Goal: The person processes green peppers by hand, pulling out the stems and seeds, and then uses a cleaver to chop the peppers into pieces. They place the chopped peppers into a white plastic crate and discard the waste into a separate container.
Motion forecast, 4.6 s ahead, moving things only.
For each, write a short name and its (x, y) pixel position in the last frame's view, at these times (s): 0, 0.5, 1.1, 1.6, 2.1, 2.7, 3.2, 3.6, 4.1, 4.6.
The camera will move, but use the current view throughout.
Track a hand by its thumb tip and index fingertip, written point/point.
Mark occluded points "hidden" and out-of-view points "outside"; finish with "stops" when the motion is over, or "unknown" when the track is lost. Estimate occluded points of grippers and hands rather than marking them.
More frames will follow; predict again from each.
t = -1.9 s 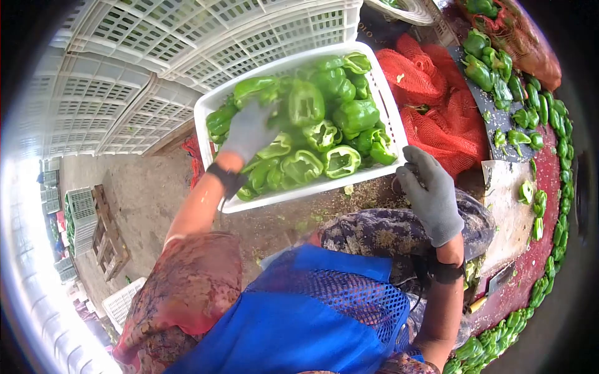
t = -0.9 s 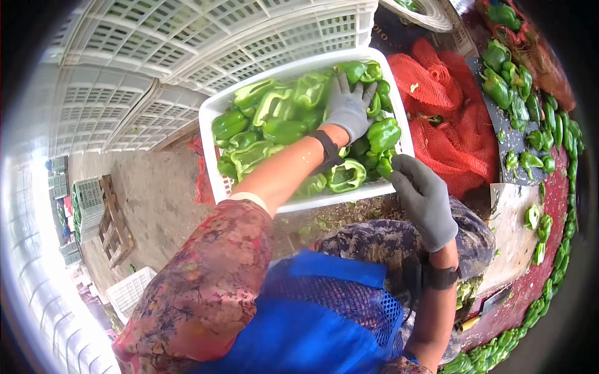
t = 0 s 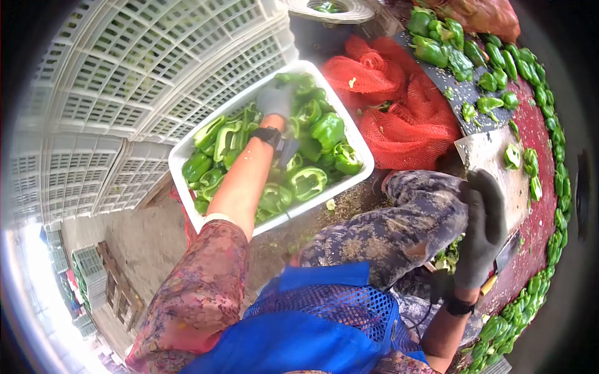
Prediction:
cleaver with wooden handle: (505, 257) (507, 258) (509, 259) (508, 230) (501, 222) (484, 258) (510, 262) stops
green pepper piece: hidden (336, 63) (508, 218) (496, 210) (504, 212) hidden hidden hidden hidden hidden
green pepper half: (512, 156) (512, 156) (512, 156) (512, 156) (512, 156) (512, 156) (512, 156) (511, 155) (514, 190) (517, 232)
left hand: (294, 82)/(282, 81) (330, 83)/(333, 65) (498, 215)/(502, 214) (484, 218)/(489, 212) (498, 219)/(502, 207) (262, 98)/(251, 91) (559, 217)/(565, 180) (550, 191)/(549, 145) (541, 173)/(531, 116) unknown
right hand: (473, 198)/(478, 176) (490, 280)/(496, 280) (503, 269)/(502, 266) (494, 259)/(496, 253) (493, 243)/(490, 237) (484, 274)/(490, 263) (509, 263)/(515, 264) (518, 156)/(517, 165) (512, 195)/(511, 187) (515, 241)/(517, 225)

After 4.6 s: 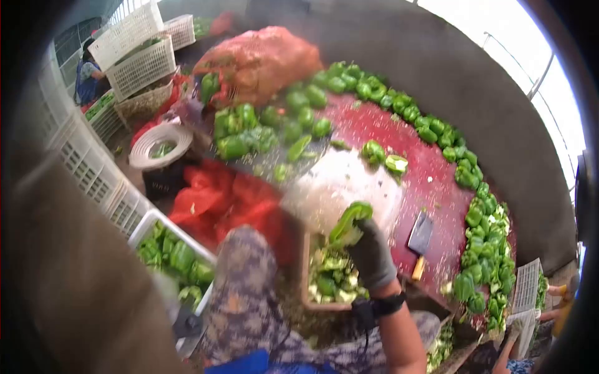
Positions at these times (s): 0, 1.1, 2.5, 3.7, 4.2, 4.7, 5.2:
green pepper half: (349, 224) (319, 242) (145, 233) hidden hidden hidden hidden
green pepper half: (396, 164) (396, 164) (396, 164) (393, 180) (321, 246) (319, 250) (300, 255)
left hand: (265, 251)/(231, 157) (329, 240)/(326, 235) (148, 237)/(140, 228) (202, 211)/(192, 189) (330, 240)/(335, 235) (315, 239)/(325, 237) (292, 244)/(304, 242)
right hand: (352, 232)/(348, 219) (320, 247)/(324, 239) (328, 258)/(328, 251) (394, 183)/(395, 182) (323, 281)/(319, 259) (316, 277)/(322, 264) (363, 263)/(372, 259)

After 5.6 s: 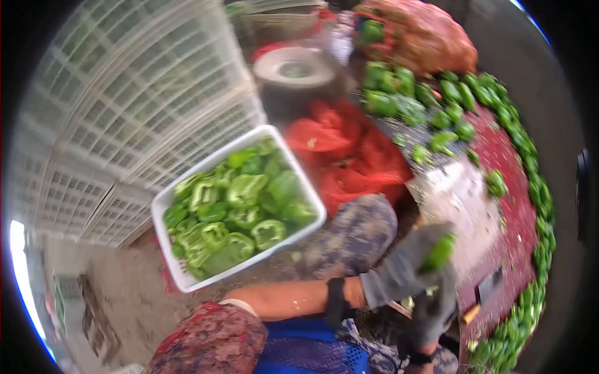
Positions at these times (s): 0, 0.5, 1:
green pepper half: (437, 252) (299, 208) (273, 222)
left hand: (441, 272)/(449, 239) (314, 224)/(302, 190) (259, 196)/(248, 174)
right hand: (426, 286)/(439, 264) (446, 290)/(451, 278) (427, 282)/(430, 271)

